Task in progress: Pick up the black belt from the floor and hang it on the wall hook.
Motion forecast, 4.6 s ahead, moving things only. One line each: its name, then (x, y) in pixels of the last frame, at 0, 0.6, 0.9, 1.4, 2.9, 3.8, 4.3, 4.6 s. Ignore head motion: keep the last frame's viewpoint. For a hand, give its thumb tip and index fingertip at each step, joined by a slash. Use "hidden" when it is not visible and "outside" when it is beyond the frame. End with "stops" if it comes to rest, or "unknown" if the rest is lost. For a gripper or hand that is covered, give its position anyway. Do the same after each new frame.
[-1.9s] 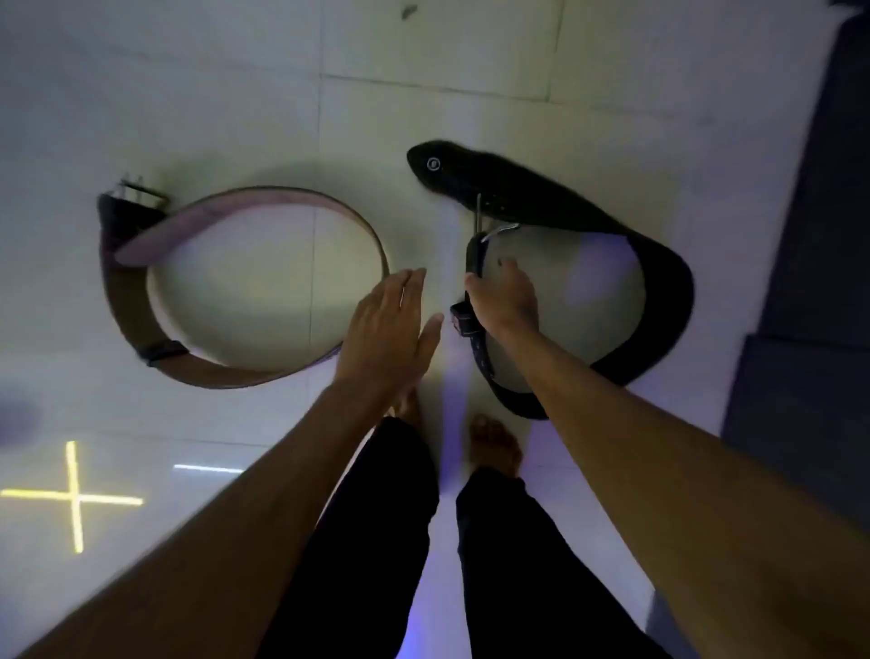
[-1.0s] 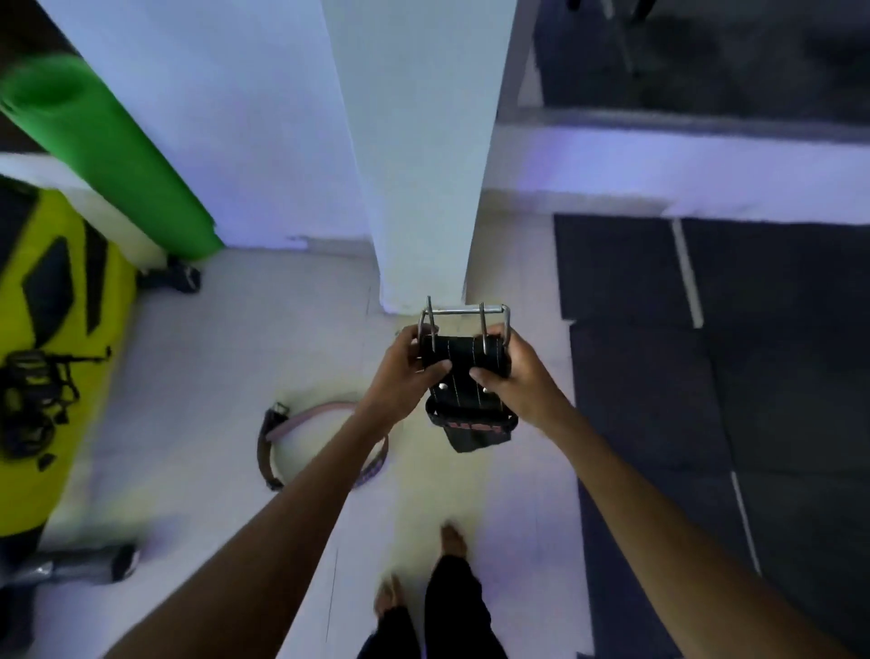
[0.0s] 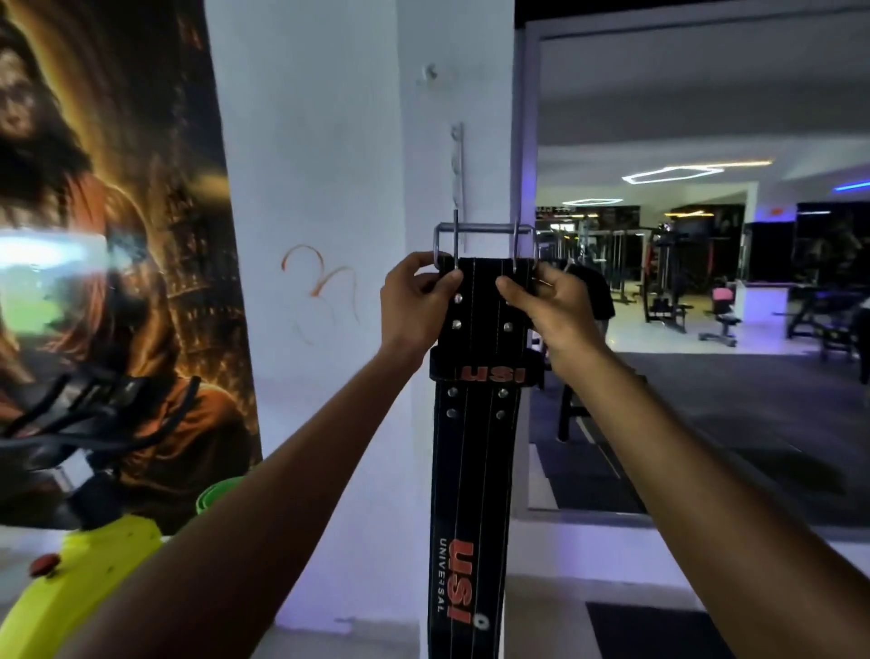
black USI weightlifting belt: (469, 564) (470, 524) (462, 535) (474, 532) (470, 541) (473, 539) (476, 558) (481, 564)
left hand: (452, 276)/(446, 267) (435, 223)/(428, 215) (439, 214)/(430, 209) (429, 205)/(420, 201) (449, 377)/(454, 362) (457, 511)/(460, 504) (415, 350)/(431, 349) (446, 240)/(435, 230)
right hand: (497, 281)/(504, 271) (490, 333)/(495, 325) (472, 500)/(481, 493) (469, 440)/(479, 438) (496, 183)/(498, 186) (510, 188)/(509, 193) (507, 197)/(535, 211) (505, 217)/(511, 214)

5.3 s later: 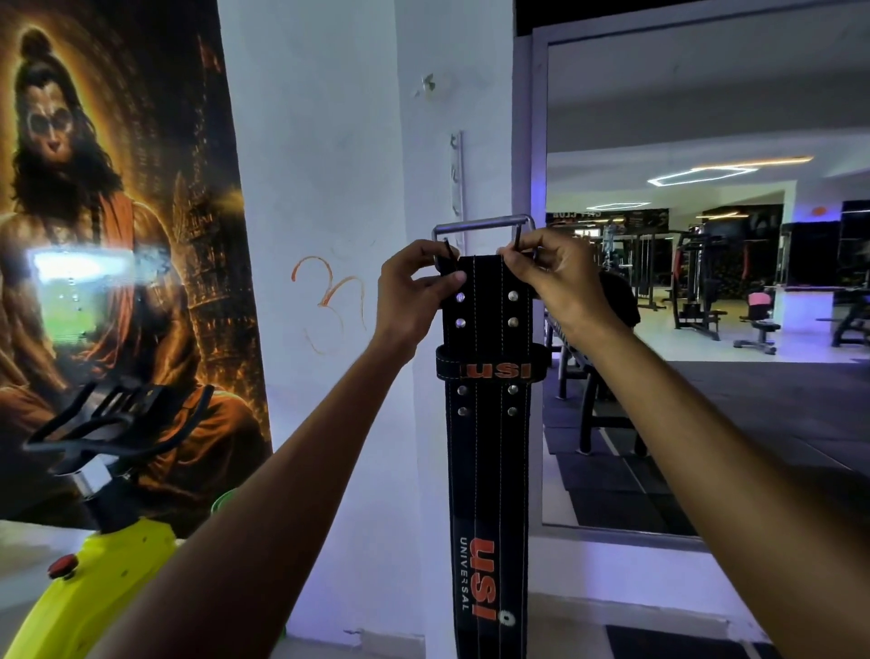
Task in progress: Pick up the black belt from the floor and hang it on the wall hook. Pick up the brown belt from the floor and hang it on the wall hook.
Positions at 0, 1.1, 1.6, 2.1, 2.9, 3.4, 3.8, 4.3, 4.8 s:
black USI weightlifting belt: (489, 568) (435, 377) (442, 367) (444, 366) (445, 366) (429, 412) stops
left hand: (457, 283)/(450, 267) (441, 262)/(434, 245) (444, 264)/(437, 246) (450, 266)/(436, 253) (443, 264)/(437, 265) (422, 343)/(410, 327) (364, 541)/(353, 525) outside outside
right hand: (505, 259)/(506, 255) (463, 246)/(464, 247) (466, 248)/(467, 251) (471, 256)/(479, 249) (477, 252)/(485, 250) (468, 349)/(473, 329) (437, 527)/(441, 506) outside outside

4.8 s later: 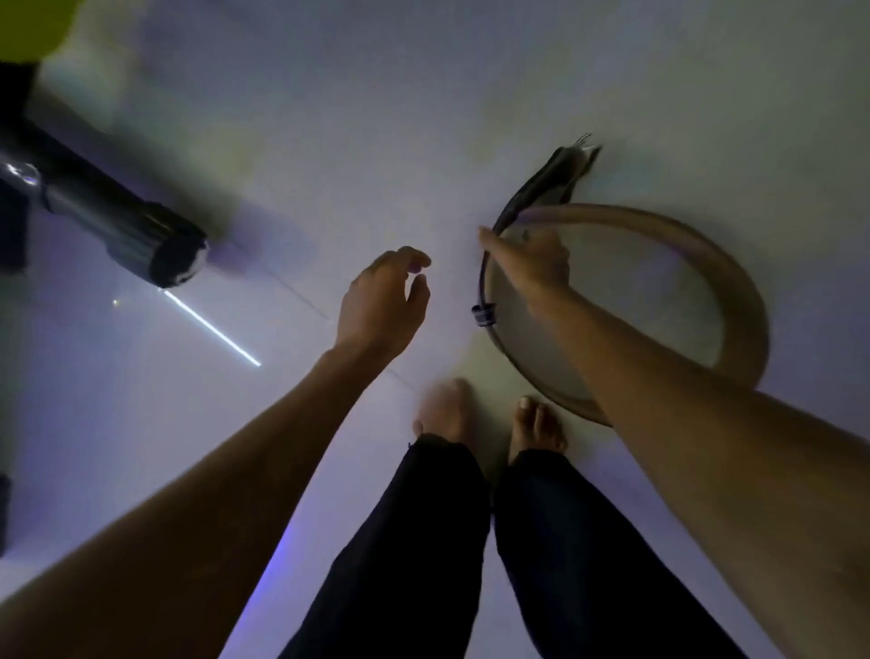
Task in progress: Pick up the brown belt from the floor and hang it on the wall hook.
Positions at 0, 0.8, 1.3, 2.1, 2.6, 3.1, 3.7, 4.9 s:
brown and black Rishi Fitness belt: (734, 347) outside hidden hidden hidden hidden hidden hidden

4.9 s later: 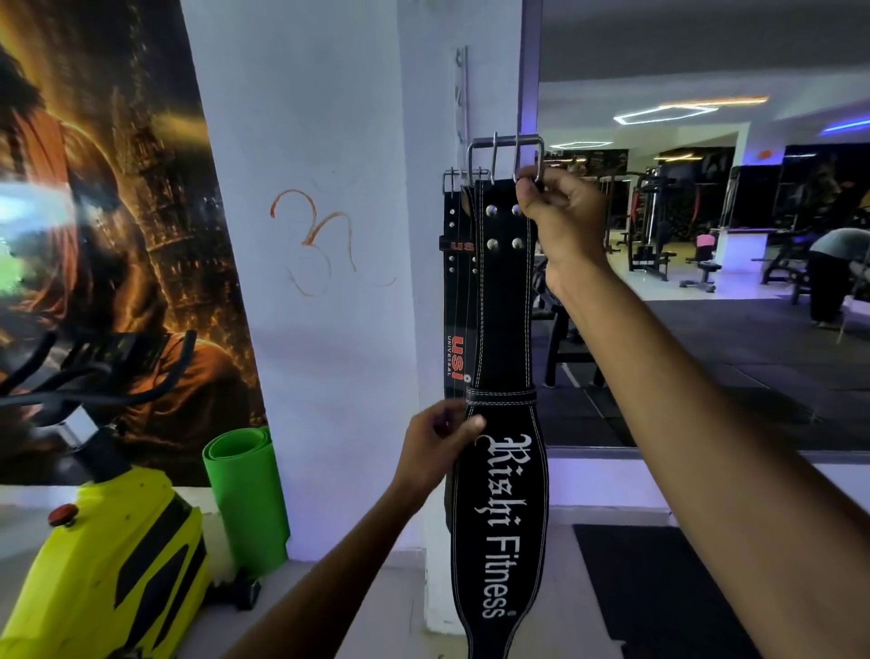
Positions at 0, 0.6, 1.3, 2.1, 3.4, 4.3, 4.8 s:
brown and black Rishi Fitness belt: (500, 505) (506, 504) (514, 548) (536, 449) (470, 280) (457, 280) (459, 281)
left hand: (482, 420)/(475, 418) (462, 372)/(473, 384) (471, 239)/(483, 223) (501, 206)/(512, 192) (454, 109)/(456, 95) (460, 106)/(452, 104) (456, 124)/(449, 120)
right hand: (520, 194)/(525, 180) (525, 208)/(529, 196) (512, 232)/(506, 212) (537, 189)/(533, 185) (469, 97)/(469, 97) (461, 106)/(485, 99) (470, 123)/(482, 113)

